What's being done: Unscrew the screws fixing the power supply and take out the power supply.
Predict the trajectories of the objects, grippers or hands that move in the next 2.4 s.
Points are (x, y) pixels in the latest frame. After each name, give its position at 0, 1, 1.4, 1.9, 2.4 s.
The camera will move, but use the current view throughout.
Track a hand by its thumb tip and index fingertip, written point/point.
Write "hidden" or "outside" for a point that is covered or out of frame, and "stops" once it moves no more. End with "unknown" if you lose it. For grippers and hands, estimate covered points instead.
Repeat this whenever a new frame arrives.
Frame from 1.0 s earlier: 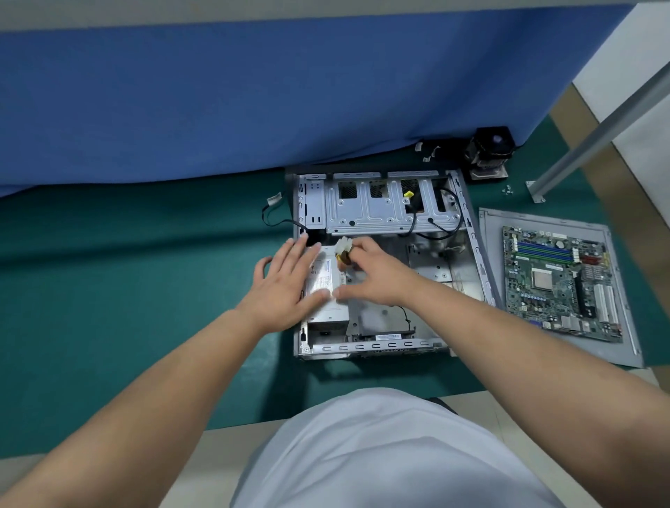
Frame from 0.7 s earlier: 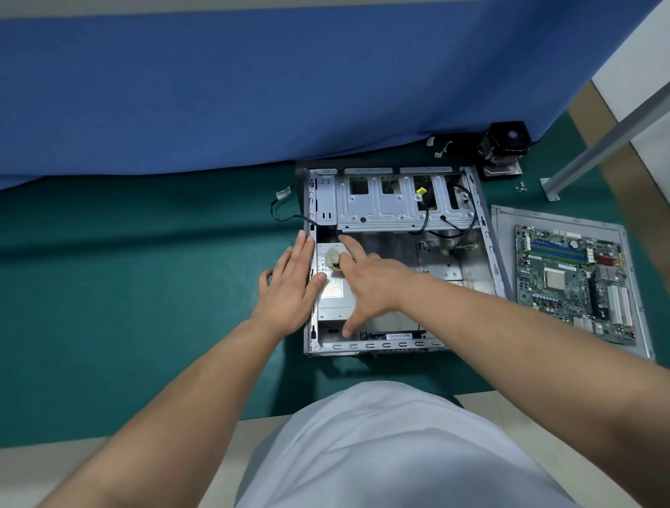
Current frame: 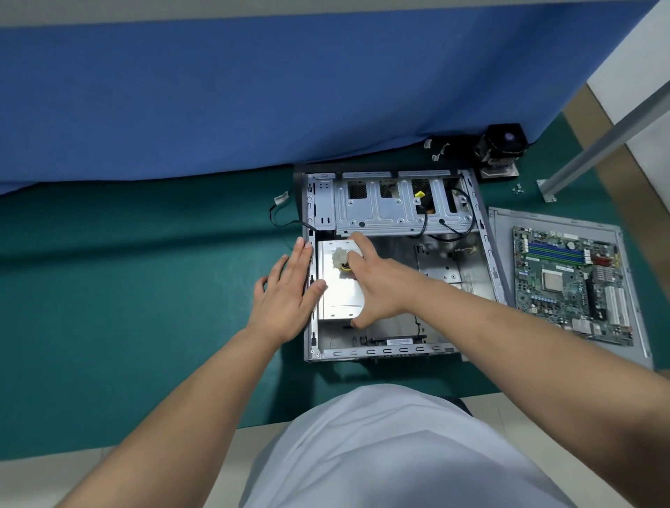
gray metal power supply with cables: (342, 281) (459, 235) (559, 219) (621, 246) (584, 274)
left hand: (319, 279)/(308, 245) (475, 262)/(430, 209) (559, 204)/(501, 196) (627, 223)/(565, 224) (563, 276)/(535, 257)
right hand: (360, 328)/(356, 271) (496, 199)/(516, 200) (654, 209)/(640, 186) (662, 258)/(653, 250) (619, 288)/(622, 270)

